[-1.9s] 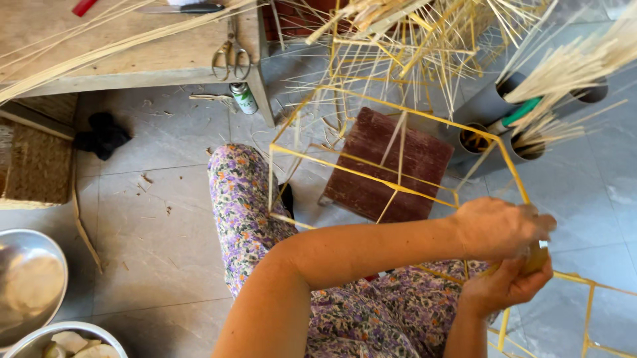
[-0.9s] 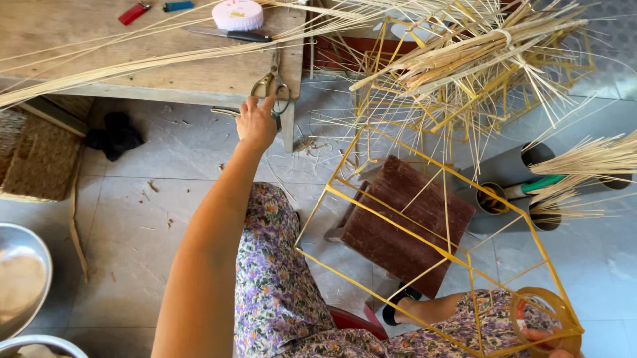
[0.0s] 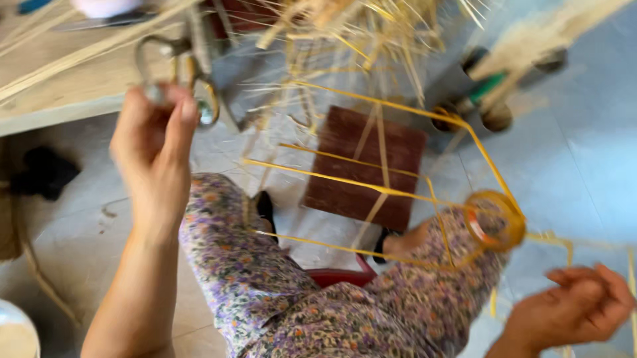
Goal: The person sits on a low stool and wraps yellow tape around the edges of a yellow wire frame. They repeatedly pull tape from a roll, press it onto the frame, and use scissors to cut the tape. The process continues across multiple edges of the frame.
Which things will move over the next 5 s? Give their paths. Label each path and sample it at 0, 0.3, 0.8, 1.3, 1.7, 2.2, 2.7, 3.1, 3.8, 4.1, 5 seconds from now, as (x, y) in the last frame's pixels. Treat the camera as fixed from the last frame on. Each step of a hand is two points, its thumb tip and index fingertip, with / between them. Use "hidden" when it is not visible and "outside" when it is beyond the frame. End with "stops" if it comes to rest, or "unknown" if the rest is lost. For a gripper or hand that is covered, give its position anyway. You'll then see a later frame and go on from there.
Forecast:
yellow box-shaped wire frame: (373, 184) (373, 184) (373, 184) (373, 184) (373, 184) (373, 184) (373, 184) (373, 184) (372, 184) (367, 183) (415, 165)
roll of yellow tape: (494, 221) (494, 221) (494, 221) (500, 231) (554, 230) (574, 228) (596, 237) (594, 234) (565, 108) (461, 122) (216, 183)
large metal scissors: (184, 65) (400, 285) (573, 310) (484, 310) (519, 290) (518, 297) (507, 285) (515, 281) (555, 209) (546, 219) (609, 227)
left hand: (186, 114)/(185, 115) (382, 328)/(403, 325) (506, 334)/(545, 320) (555, 228)/(543, 214) (564, 235)/(533, 223) (538, 235)/(547, 229) (541, 240)/(559, 236) (542, 237)/(561, 231) (546, 144)/(556, 122) (454, 183)/(453, 172) (242, 244)/(231, 231)
right hand: (586, 280)/(585, 270) (448, 334)/(446, 285) (504, 322)/(522, 286) (484, 334)/(466, 295) (504, 303)/(507, 272) (496, 310)/(507, 281) (487, 306)/(503, 275) (491, 295)/(518, 266) (520, 219)/(556, 209) (513, 219)/(531, 206) (606, 175)/(580, 169)

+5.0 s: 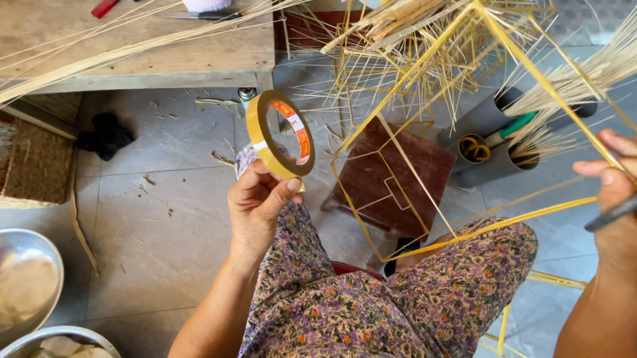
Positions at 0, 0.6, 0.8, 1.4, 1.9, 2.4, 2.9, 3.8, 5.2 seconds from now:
yellow box-shaped wire frame: (448, 149) (468, 155) (470, 160) (468, 208) (474, 217) (454, 226) (470, 229) (478, 235) (473, 229)
roll of yellow tape: (281, 135) outside outside (406, 23) (319, 144) (357, 225) (290, 260) (537, 345) (633, 340)
large metal scissors: (615, 213) (620, 250) (607, 269) outside outside outside outside outside outside
left hand: (295, 183)/(288, 170) (351, 51)/(345, 30) (418, 13)/outside (407, 75)/(399, 67) (339, 194)/(336, 174) (361, 263)/(361, 246) (313, 349)/(315, 320) (413, 301)/(430, 291) (423, 258)/(428, 253)
right hand: (617, 173)/(594, 169) (583, 223)/(600, 226) (567, 243)/(588, 243) (602, 292)/outside outside (591, 144)/(635, 132) outside outside outside

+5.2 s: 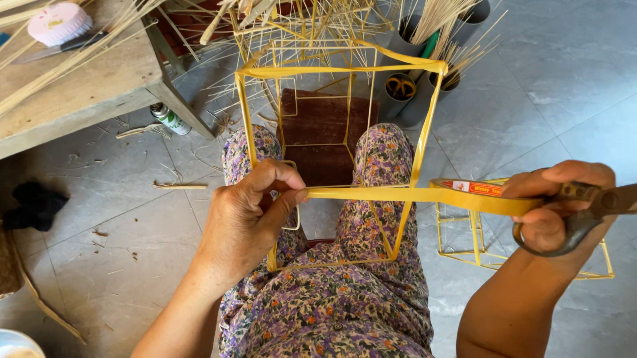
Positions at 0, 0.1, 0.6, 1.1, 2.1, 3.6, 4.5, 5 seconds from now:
yellow box-shaped wire frame: (333, 154) (333, 154) (334, 155) (332, 155) (324, 154) (329, 157) (321, 92) (312, 89)
roll of yellow tape: (486, 196) (478, 193) (441, 183) (436, 185) (465, 187) (350, 16) (171, 171) (253, 264)
large metal scissors: (592, 204) (577, 197) (526, 180) (524, 182) (547, 219) (446, 201) (457, 28) (506, 196)
left hand: (297, 196)/(296, 190) (297, 194)/(296, 190) (322, 212)/(336, 181) (364, 204)/(375, 184) (453, 180)/(446, 176) (333, 71)/(324, 54) (189, 225)/(181, 204) (220, 325)/(228, 297)
right hand: (530, 205)/(552, 169) (518, 203)/(541, 169) (477, 193)/(488, 167) (476, 194)/(488, 170) (484, 218)/(520, 202) (405, 197)/(426, 188) (415, 38)/(418, 3) (462, 195)/(465, 149)

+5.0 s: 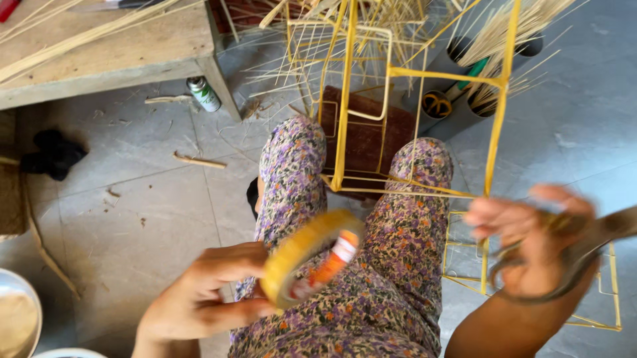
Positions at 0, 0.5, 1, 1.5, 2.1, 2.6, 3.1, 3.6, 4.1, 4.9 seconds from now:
roll of yellow tape: (313, 259) (409, 227) (413, 213) (517, 237) (514, 202) (489, 192) (498, 199) (508, 210) (521, 203) (541, 202)
large metal scissors: (577, 239) (518, 260) (520, 220) (632, 254) (595, 214) (570, 202) (561, 205) (575, 224) (597, 289) (463, 246)
left hand: (274, 313)/(286, 287) (313, 200)/(319, 172) (330, 193)/(334, 166) (337, 194)/(332, 148) (342, 187)/(340, 150) (377, 204)/(392, 188) (461, 201)/(463, 190) (502, 181)/(503, 179) (474, 203)/(491, 193) (489, 205)/(501, 191)
right hand: (530, 230)/(537, 184) (469, 277)/(467, 227) (473, 245)/(469, 197) (572, 267)/(575, 209) (532, 216)/(559, 190) (516, 204)/(532, 183) (510, 206)/(526, 185) (521, 215)/(544, 201) (531, 258)/(574, 252) (441, 259)/(434, 238)

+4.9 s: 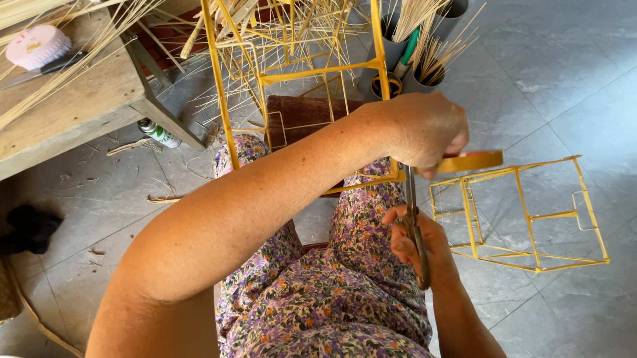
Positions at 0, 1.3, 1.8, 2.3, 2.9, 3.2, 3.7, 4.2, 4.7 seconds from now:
yellow box-shaped wire frame: (304, 99) (323, 86) (317, 125) (302, 121) (302, 121) (311, 125) (298, 103) (294, 96) (285, 99)
roll of yellow tape: (468, 161) (236, 148) (215, 104) (206, 134) (272, 223) (231, 223) (239, 238) (238, 247) (325, 263)
large metal scissors: (414, 221) (392, 163) (418, 81) (416, 98) (371, 199) (393, 225) (392, 161) (395, 122) (379, 191)
left hand: (423, 175)/(430, 159) (258, 171)/(253, 160) (234, 123)/(232, 110) (220, 155)/(219, 142) (256, 270)/(265, 245) (236, 270)/(237, 248) (248, 288)/(252, 259) (238, 307)/(246, 271) (280, 301)/(299, 271)
right hand: (395, 239)/(389, 220) (366, 160)/(373, 150) (383, 93)/(390, 77) (383, 102)/(395, 84) (344, 217)/(343, 180) (383, 214)/(385, 192) (364, 168)/(366, 146) (370, 130)/(372, 108) (363, 226)/(344, 183)

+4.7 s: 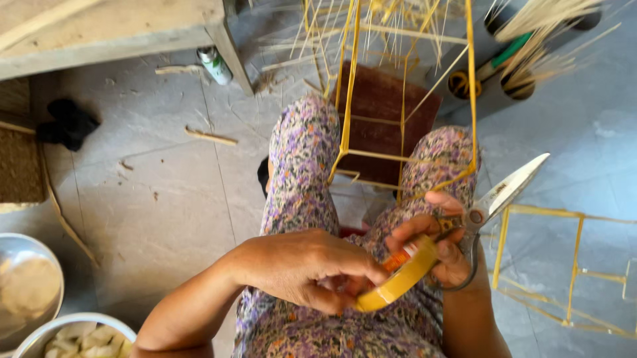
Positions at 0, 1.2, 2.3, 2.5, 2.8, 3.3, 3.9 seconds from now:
roll of yellow tape: (398, 273) (393, 171) (482, 182) (477, 181) (478, 182) (481, 188) (500, 180)
large metal scissors: (476, 217) (484, 166) (556, 189) (552, 190) (551, 191) (556, 199) (585, 232)
left hand: (345, 297)/(376, 276) (346, 158)/(355, 140) (352, 155)/(367, 132) (374, 165)/(387, 149) (391, 178)/(408, 155) (453, 182)/(450, 165) (473, 175)/(480, 168)
right hand: (447, 247)/(433, 193) (439, 182)/(441, 151) (508, 193)/(527, 164) (505, 193)/(525, 166) (503, 194)/(524, 167) (508, 200)/(534, 175) (511, 230)/(547, 218)

